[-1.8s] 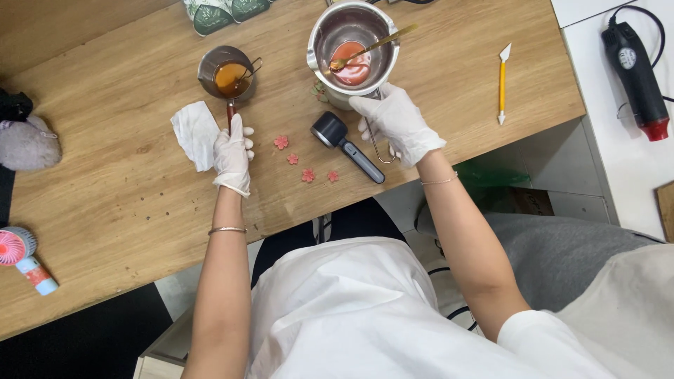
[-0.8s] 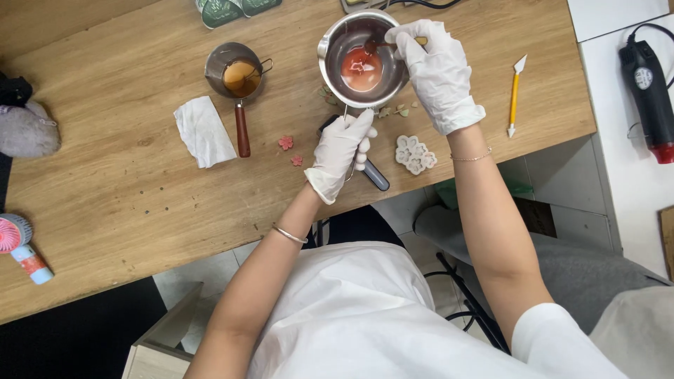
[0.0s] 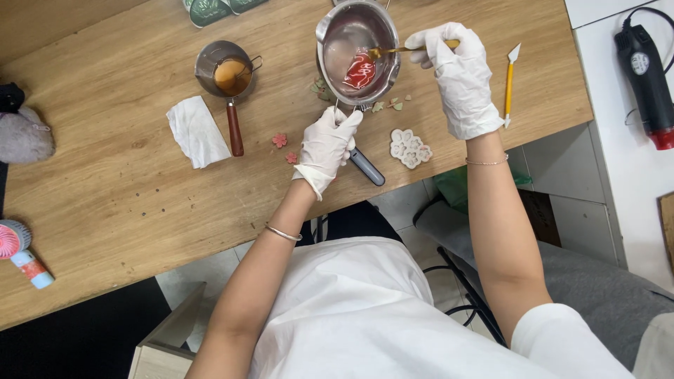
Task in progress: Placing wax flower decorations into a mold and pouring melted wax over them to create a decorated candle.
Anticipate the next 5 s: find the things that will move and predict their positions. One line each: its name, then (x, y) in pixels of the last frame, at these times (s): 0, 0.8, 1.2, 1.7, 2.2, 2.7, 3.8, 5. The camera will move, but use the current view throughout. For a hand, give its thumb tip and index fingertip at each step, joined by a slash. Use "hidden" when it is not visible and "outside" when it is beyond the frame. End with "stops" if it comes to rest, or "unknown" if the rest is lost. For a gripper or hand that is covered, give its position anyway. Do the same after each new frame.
long gold spoon: (414, 48) (404, 71) (428, 75) (456, 139) (451, 149) (462, 138) (412, 76) (458, 143)
right hand: (427, 37)/(415, 48) (432, 58)/(414, 64) (460, 64)/(440, 71) (484, 132)/(467, 137) (473, 140)/(459, 146) (478, 132)/(465, 136) (442, 66)/(423, 72) (475, 136)/(464, 142)

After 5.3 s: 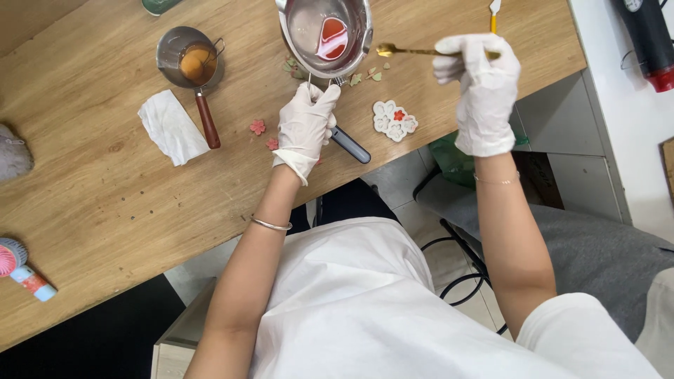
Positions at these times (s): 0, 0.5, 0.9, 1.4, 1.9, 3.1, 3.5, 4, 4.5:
long gold spoon: (438, 53) (381, 46) (419, 59) (446, 116) (453, 99) (407, 47) (456, 113) (450, 126) (426, 50)
right hand: (467, 37)/(450, 47) (402, 27)/(387, 37) (452, 45)/(430, 54) (471, 105)/(455, 112) (482, 87)/(463, 95) (441, 34)/(420, 44) (483, 100)/(466, 107) (469, 115)/(457, 123) (456, 35)/(439, 45)

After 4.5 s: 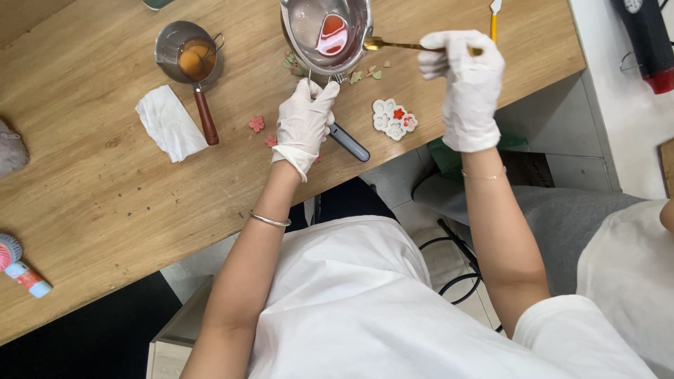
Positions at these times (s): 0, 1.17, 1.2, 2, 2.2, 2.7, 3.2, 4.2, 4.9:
long gold spoon: (423, 47) (443, 86) (448, 92) (449, 128) (457, 120) (384, 32) (376, 40) (452, 130) (459, 123)
right hand: (454, 33)/(436, 43) (478, 75)/(456, 82) (480, 81)/(460, 89) (468, 118)/(455, 126) (477, 109)/(464, 116) (411, 15)/(394, 26) (407, 23)/(387, 33) (481, 120)/(464, 126) (484, 113)/(466, 120)

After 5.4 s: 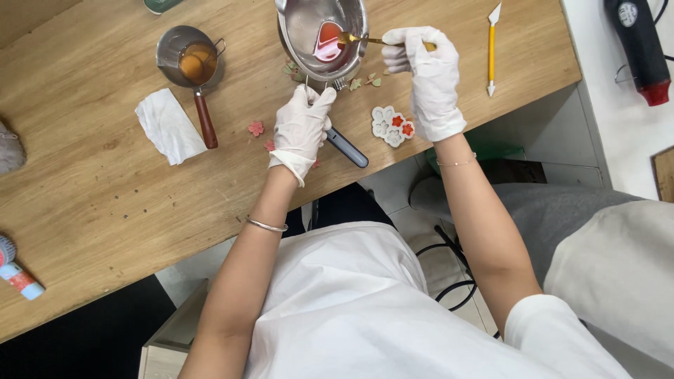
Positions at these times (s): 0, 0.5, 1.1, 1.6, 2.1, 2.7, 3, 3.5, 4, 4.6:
long gold spoon: (386, 42) (375, 48) (441, 113) (434, 141) (422, 65) (379, 50) (398, 53) (444, 131) (433, 139) (387, 47)
right hand: (414, 29)/(397, 37) (404, 33)/(385, 42) (471, 104)/(452, 112) (453, 134)/(439, 141) (460, 49)/(435, 60) (411, 32)/(390, 43) (434, 38)/(410, 48) (474, 118)/(455, 126) (453, 130)/(439, 138) (416, 34)/(398, 41)

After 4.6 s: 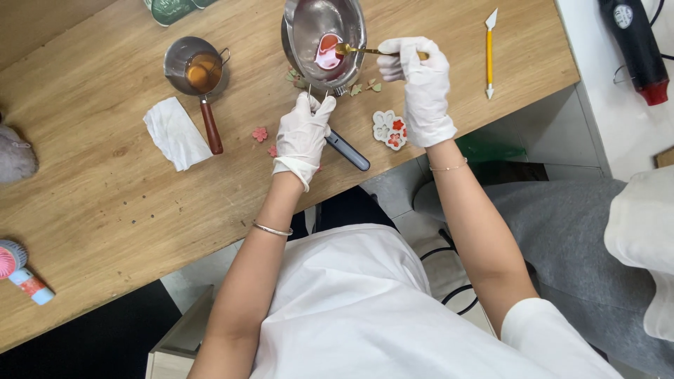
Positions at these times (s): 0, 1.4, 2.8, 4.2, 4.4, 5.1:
long gold spoon: (382, 53) (435, 141) (370, 63) (436, 145) (443, 133) (371, 61)
right hand: (410, 40)/(392, 47) (459, 132)/(443, 139) (399, 51)/(382, 59) (454, 137)/(441, 143) (465, 124)/(450, 131) (398, 46)/(381, 55)

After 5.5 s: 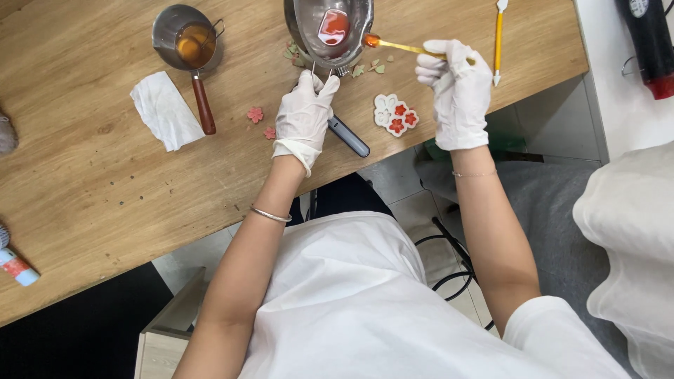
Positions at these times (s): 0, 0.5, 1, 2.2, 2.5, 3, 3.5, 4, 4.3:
long gold spoon: (420, 51) (443, 125) (443, 130) (383, 31) (380, 39) (430, 76) (429, 115) (433, 77) (393, 22)
right hand: (455, 41)/(433, 48) (472, 116)/(453, 122) (467, 122)/(452, 128) (409, 22)/(391, 26) (408, 28)/(388, 33) (462, 67)/(442, 73) (452, 107)/(436, 113) (460, 71)/(440, 76) (423, 14)/(402, 18)

